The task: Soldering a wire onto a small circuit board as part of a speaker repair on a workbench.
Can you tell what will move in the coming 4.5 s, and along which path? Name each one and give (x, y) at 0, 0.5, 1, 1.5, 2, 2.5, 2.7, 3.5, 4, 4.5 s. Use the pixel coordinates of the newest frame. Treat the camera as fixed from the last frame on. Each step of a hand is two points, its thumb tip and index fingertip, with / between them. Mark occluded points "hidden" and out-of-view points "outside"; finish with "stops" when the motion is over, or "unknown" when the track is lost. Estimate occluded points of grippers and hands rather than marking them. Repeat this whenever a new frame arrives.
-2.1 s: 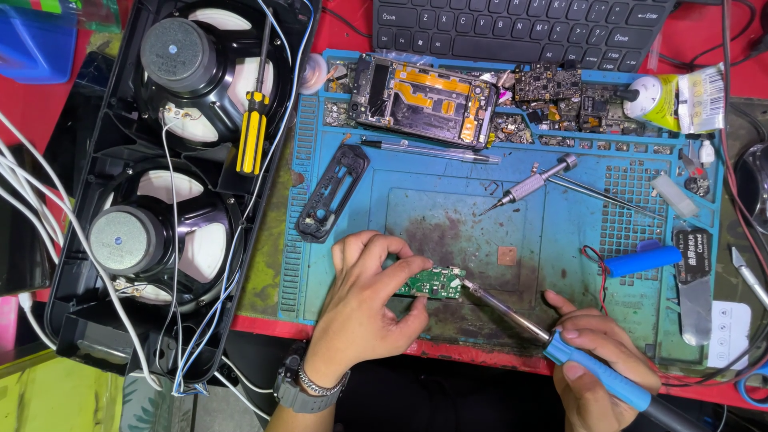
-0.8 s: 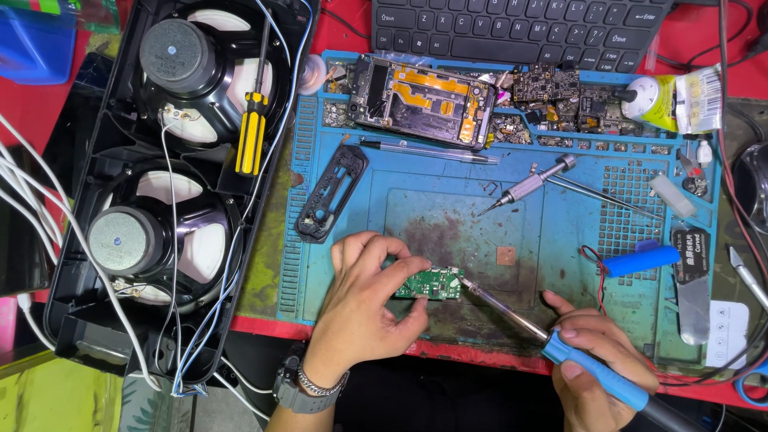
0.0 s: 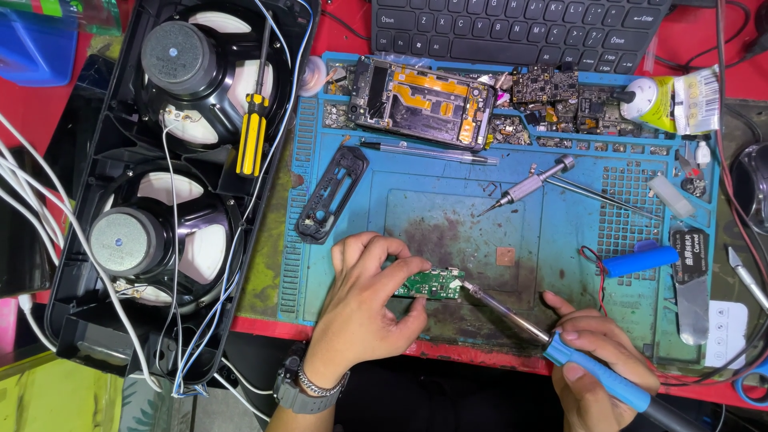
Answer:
right hand: (573, 361)/(568, 341) (572, 359)/(567, 338) (576, 362)/(569, 340) (572, 356)/(566, 337) (572, 359)/(568, 338) (572, 357)/(567, 338) (571, 358)/(566, 336) (571, 357)/(566, 337) (572, 359)/(566, 338) (585, 360)/(583, 335)

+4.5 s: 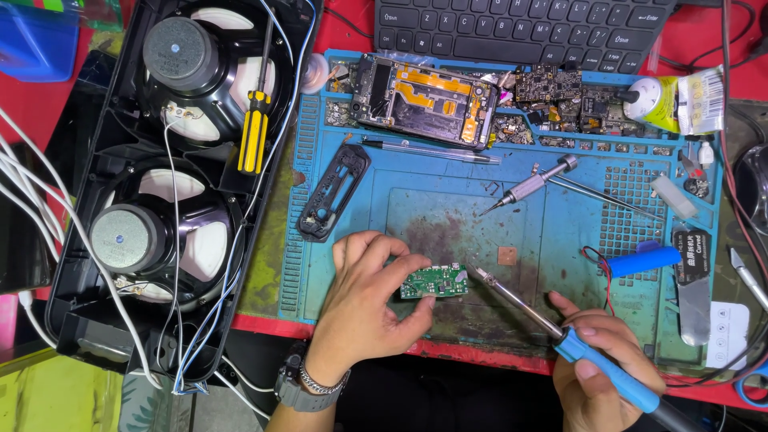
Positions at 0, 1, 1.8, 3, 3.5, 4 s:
small green circuit board: (433, 282) (436, 280) (433, 285) (432, 281) (435, 289) (432, 311)
blue-handled soldering iron: (572, 347) (573, 340) (573, 341) outside outside hidden
left hand: (429, 299)/(429, 266) (433, 298)/(427, 264) (412, 288)/(424, 292) (424, 289)/(428, 278) (428, 298)/(430, 287) (433, 308)/(433, 297)
right hand: (586, 360)/(585, 335) (588, 358)/(585, 327) (589, 354)/(587, 327) outside outside outside

